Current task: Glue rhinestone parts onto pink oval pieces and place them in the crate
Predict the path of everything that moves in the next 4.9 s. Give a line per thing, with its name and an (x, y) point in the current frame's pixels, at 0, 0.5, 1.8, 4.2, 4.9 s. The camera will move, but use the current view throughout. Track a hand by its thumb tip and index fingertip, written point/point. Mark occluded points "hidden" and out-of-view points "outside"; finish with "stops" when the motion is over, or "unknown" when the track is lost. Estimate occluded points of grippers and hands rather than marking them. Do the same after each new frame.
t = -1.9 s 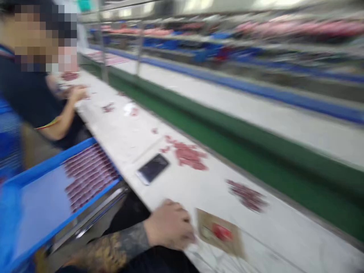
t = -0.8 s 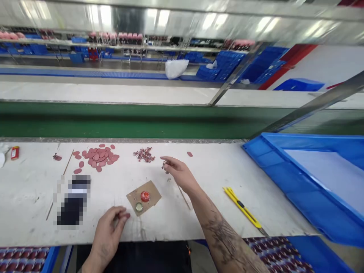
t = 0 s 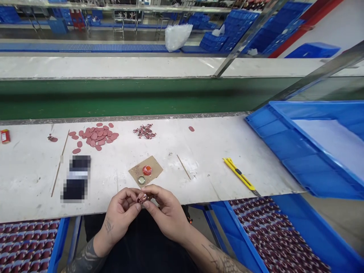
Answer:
left hand: (141, 202)/(136, 204) (132, 208)/(134, 196) (135, 208)/(134, 194) unknown
right hand: (145, 202)/(140, 191) (142, 203)/(141, 193) (142, 208)/(138, 197) outside unknown

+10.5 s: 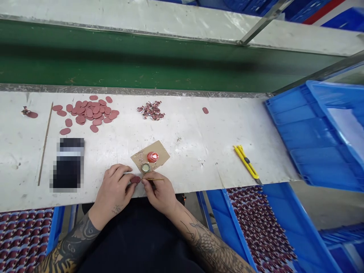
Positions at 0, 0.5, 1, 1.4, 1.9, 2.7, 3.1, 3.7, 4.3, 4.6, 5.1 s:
short wooden glue stick: (151, 180) (167, 171) (161, 169) (154, 180) (150, 181) (173, 155) stops
pink oval piece: (135, 180) (136, 179) (135, 179) (136, 179) (135, 179) (135, 178) (126, 183) (130, 189) (129, 187) (131, 187) (132, 188)
small rhinestone part: hidden hidden hidden hidden hidden hidden (161, 117) (134, 212) (140, 186) (139, 184) (137, 187)
left hand: (134, 181)/(135, 179) (133, 181)/(136, 178) (133, 181)/(135, 178) (134, 181)/(135, 177) (133, 181)/(135, 177) (132, 180)/(135, 177) (131, 181)/(131, 180) (131, 186)/(133, 191) (124, 186)/(130, 181) (125, 189)/(128, 181) (127, 190)/(128, 183)
right hand: (145, 180)/(144, 180) (157, 172)/(155, 172) (155, 169)/(154, 170) (147, 181)/(146, 181) (144, 182)/(144, 183) (171, 124)/(170, 120) (162, 120)/(164, 116) (136, 215)/(135, 208) (139, 193)/(139, 184) (137, 192)/(136, 183) (136, 194)/(137, 185)

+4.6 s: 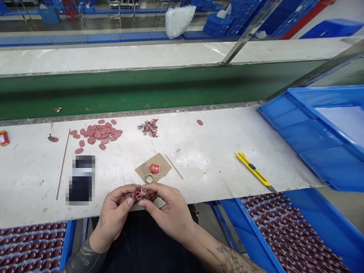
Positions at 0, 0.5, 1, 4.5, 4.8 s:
left hand: (131, 198)/(134, 190) (133, 200)/(134, 192) (134, 200)/(134, 193) (136, 113)/(136, 113) (123, 122)/(122, 121)
right hand: (142, 200)/(140, 190) (141, 202)/(141, 192) (141, 200)/(142, 193) (203, 184)/(201, 178) (181, 169)/(175, 166)

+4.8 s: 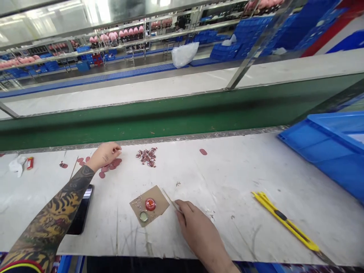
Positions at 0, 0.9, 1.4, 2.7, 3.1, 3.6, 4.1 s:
short wooden glue stick: (172, 202) (180, 200) hidden (159, 221) (157, 221) (147, 230) (142, 228)
pink oval piece: hidden (124, 210) (125, 211) (127, 216) (128, 218) (130, 223) (130, 224)
left hand: (121, 152)/(121, 150) (127, 214)/(126, 203) (127, 216)/(125, 213) (125, 222)/(128, 213) (126, 219)/(127, 217) (127, 225)/(130, 219) (126, 224)/(129, 221)
right hand: (181, 210)/(176, 204) (175, 210)/(182, 200) unknown

